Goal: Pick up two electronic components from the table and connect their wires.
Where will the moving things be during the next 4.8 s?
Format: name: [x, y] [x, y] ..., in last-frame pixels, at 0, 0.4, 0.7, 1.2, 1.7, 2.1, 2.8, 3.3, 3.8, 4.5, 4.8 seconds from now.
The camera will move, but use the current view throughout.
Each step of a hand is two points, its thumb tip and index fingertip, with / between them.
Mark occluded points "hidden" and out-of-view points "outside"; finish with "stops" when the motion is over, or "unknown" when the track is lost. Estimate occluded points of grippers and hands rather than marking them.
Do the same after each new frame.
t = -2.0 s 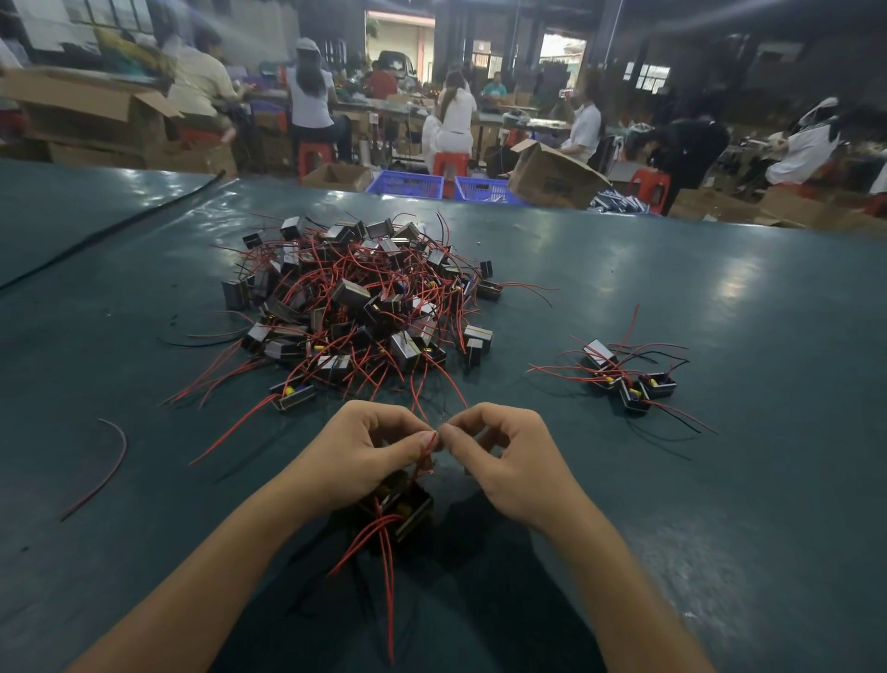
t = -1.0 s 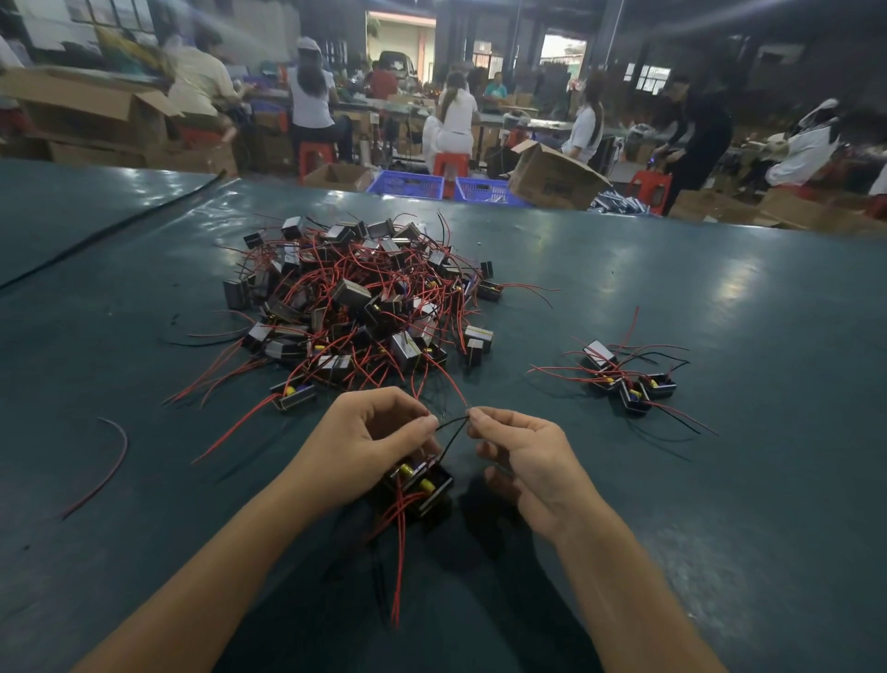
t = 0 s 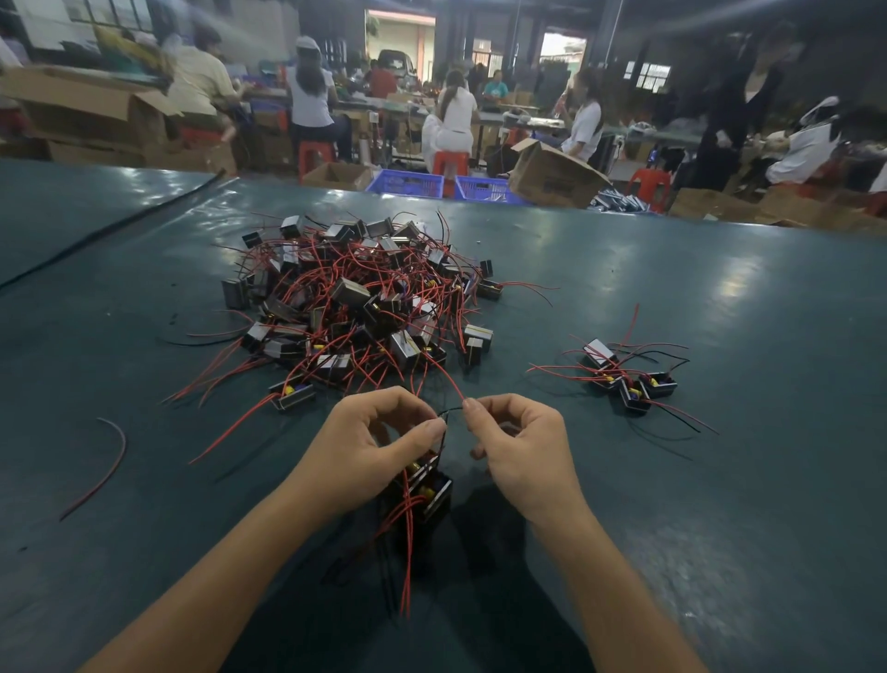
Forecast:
left hand: [452, 422]/[440, 426] [435, 416]/[434, 419] [431, 410]/[434, 427] [428, 409]/[440, 415] [421, 400]/[425, 407] [425, 403]/[425, 414] [434, 419]/[453, 402] [426, 402]/[432, 409] [435, 405]/[431, 405] [420, 392]/[414, 405] [425, 407]/[428, 420]
right hand: [463, 399]/[465, 416] [448, 406]/[471, 425] [419, 439]/[423, 451] [441, 417]/[423, 406] [437, 416]/[423, 409] [434, 416]/[425, 448] [442, 404]/[427, 440] [441, 408]/[427, 425] [419, 436]/[431, 422] [428, 424]/[437, 432] [424, 423]/[434, 435]

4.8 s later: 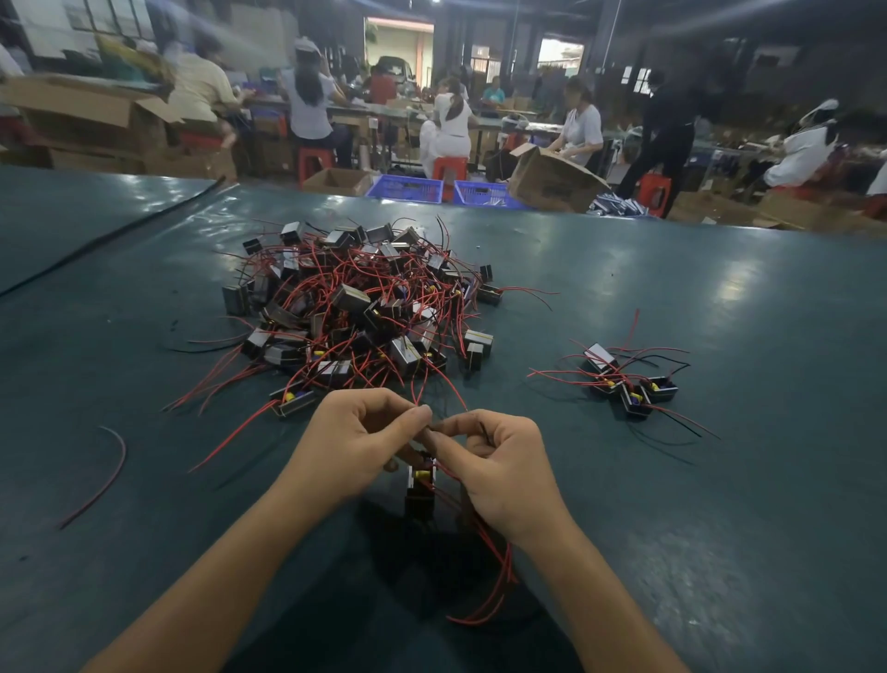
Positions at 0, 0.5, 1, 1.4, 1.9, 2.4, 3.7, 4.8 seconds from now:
pair of black components with red wires: [430, 486] [434, 484] [432, 483] [430, 486] [437, 496] [438, 496] [422, 511] [416, 510]
left hand: [425, 414]/[429, 427] [421, 405]/[424, 414] [432, 420]/[432, 412] [435, 423]/[438, 415] [435, 417]/[434, 422] [432, 410]/[425, 441] [413, 417]/[400, 441] [436, 432]/[430, 428]
right hand: [425, 431]/[435, 442] [442, 415]/[416, 411] [431, 422]/[417, 426] [428, 426]/[411, 434] [429, 423]/[415, 448] [423, 439]/[419, 448] [399, 466]/[416, 430] [420, 443]/[426, 455]

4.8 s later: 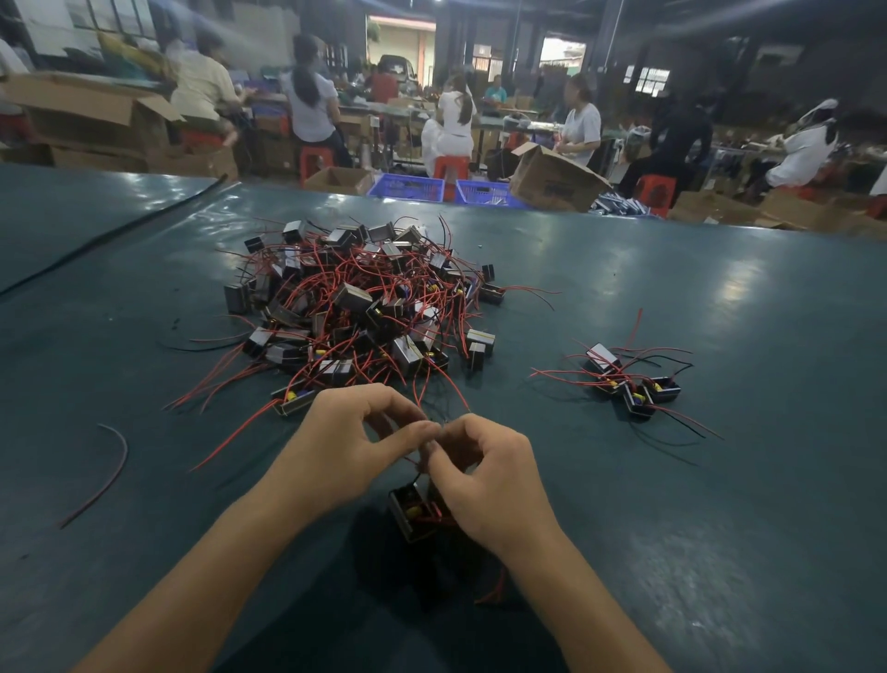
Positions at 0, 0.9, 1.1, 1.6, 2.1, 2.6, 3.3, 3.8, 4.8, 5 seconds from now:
pair of black components with red wires: [419, 509] [435, 516] [435, 516] [432, 527] [430, 522] [436, 520] [446, 521] [447, 517] [442, 519] [434, 506]
left hand: [439, 431]/[432, 426] [429, 423]/[427, 416] [432, 426]/[430, 416] [432, 416]/[427, 403] [431, 424]/[431, 430] [423, 423]/[414, 443] [434, 443]/[423, 438] [422, 418]/[405, 445] [418, 417]/[408, 446] [405, 406]/[396, 435]
right hand: [422, 442]/[428, 454] [426, 434]/[424, 437] [424, 435]/[421, 439] [415, 439]/[405, 448] [421, 437]/[409, 444] [416, 436]/[414, 450] [423, 437]/[416, 439] [423, 444]/[423, 447] [419, 436]/[415, 433] [406, 473]/[417, 424]

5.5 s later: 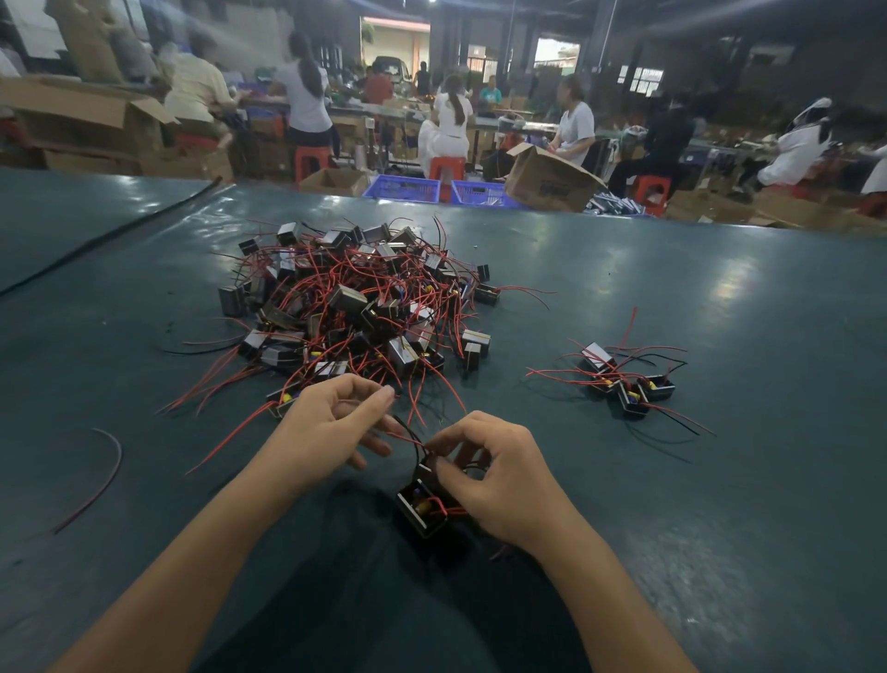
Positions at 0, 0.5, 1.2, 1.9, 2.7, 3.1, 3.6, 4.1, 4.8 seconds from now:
left hand: [391, 390]/[393, 402] [440, 451]/[405, 405] [460, 479]/[460, 461] [447, 446]/[443, 436] [435, 431]/[425, 427] [431, 431]/[416, 433] [417, 413]/[407, 445] [426, 431]/[420, 429] [409, 418]/[409, 451]
right hand: [433, 461]/[426, 454] [448, 429]/[447, 414] [452, 422]/[447, 412] [438, 425]/[434, 424] [424, 443]/[416, 441] [417, 448]/[409, 446] [419, 435]/[413, 433] [420, 438]/[409, 438] [424, 436]/[415, 436]

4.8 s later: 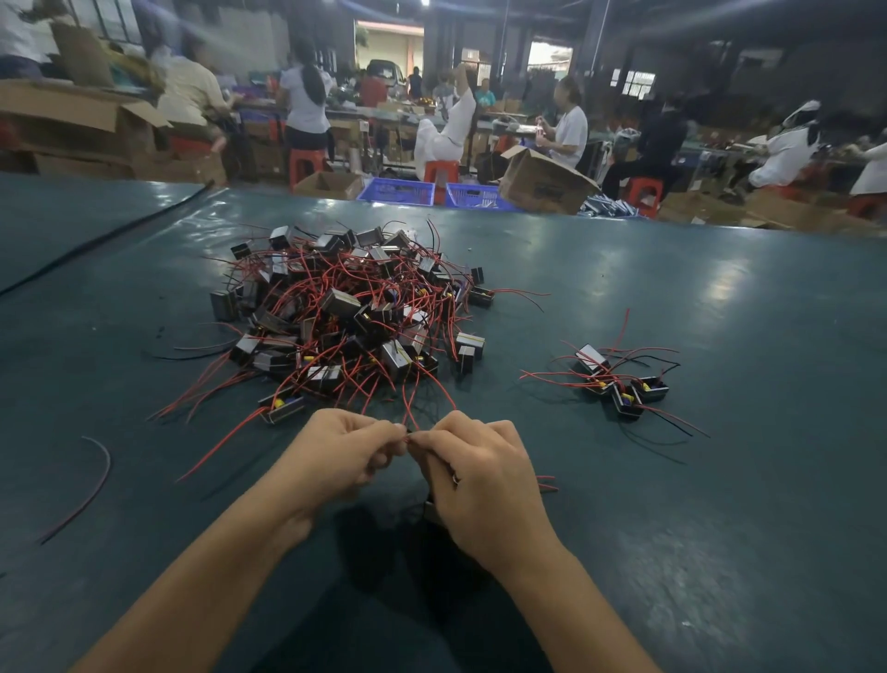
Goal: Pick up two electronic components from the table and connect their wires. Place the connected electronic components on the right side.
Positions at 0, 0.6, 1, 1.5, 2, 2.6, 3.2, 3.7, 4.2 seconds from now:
pair of black components with red wires: [435, 506] [439, 508] [435, 505] [435, 500] [437, 501] [435, 495] [438, 495] [482, 438] [664, 399]
left hand: [403, 422]/[402, 456] [407, 442]/[404, 444] [409, 439]/[404, 459] [420, 418]/[417, 453] [417, 418]/[407, 455] [431, 430]/[409, 443] [414, 422]/[402, 438] [372, 373]/[400, 415] [348, 417]/[333, 375]
right hand: [418, 441]/[409, 441] [422, 443]/[411, 438] [424, 447]/[416, 439] [430, 436]/[418, 433] [424, 438]/[422, 439] [432, 438]/[427, 441] [423, 430]/[419, 431] [500, 377]/[500, 394] [580, 379]/[608, 348]

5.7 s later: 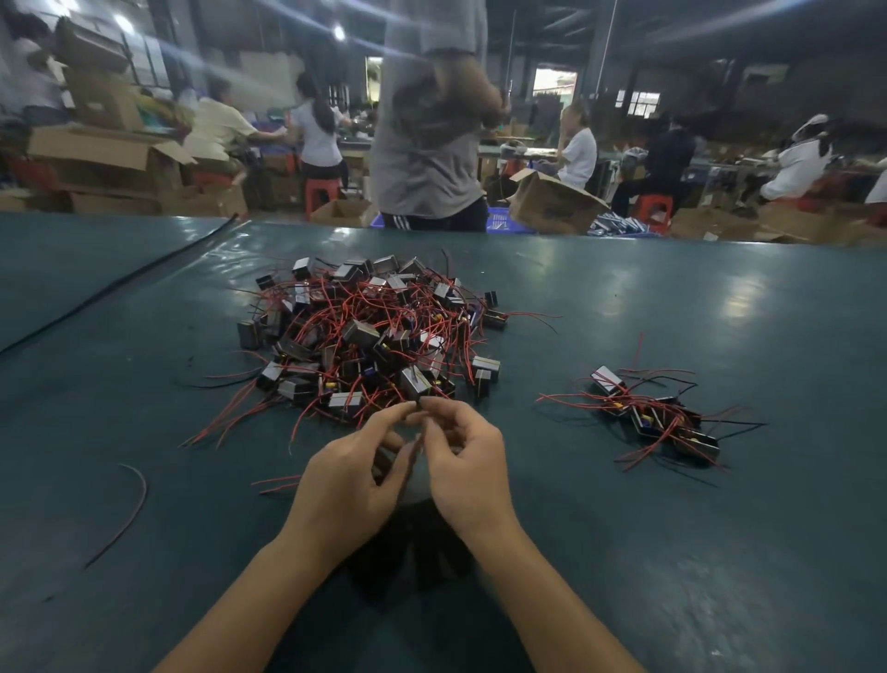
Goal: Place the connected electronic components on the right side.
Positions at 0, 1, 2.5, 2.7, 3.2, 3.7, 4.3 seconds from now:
black component with red wires: [387, 458] [411, 489] [362, 519] [363, 524] [365, 528] [363, 513] [407, 521]
black component with silver label and wires: [414, 382] [414, 382] [418, 396] [448, 449] [479, 477] [505, 473] [475, 529]
left hand: [417, 447]/[420, 398] [425, 437]/[434, 448] [408, 425]/[416, 426] [404, 423]/[410, 423] [414, 431]/[422, 435] [394, 412]/[404, 416] [438, 436]/[441, 433]
right hand: [423, 418]/[411, 403] [452, 406]/[453, 407] [414, 405]/[434, 401] [448, 457]/[465, 453] [470, 473]/[474, 456] [519, 443]/[561, 386] [462, 440]/[458, 444]

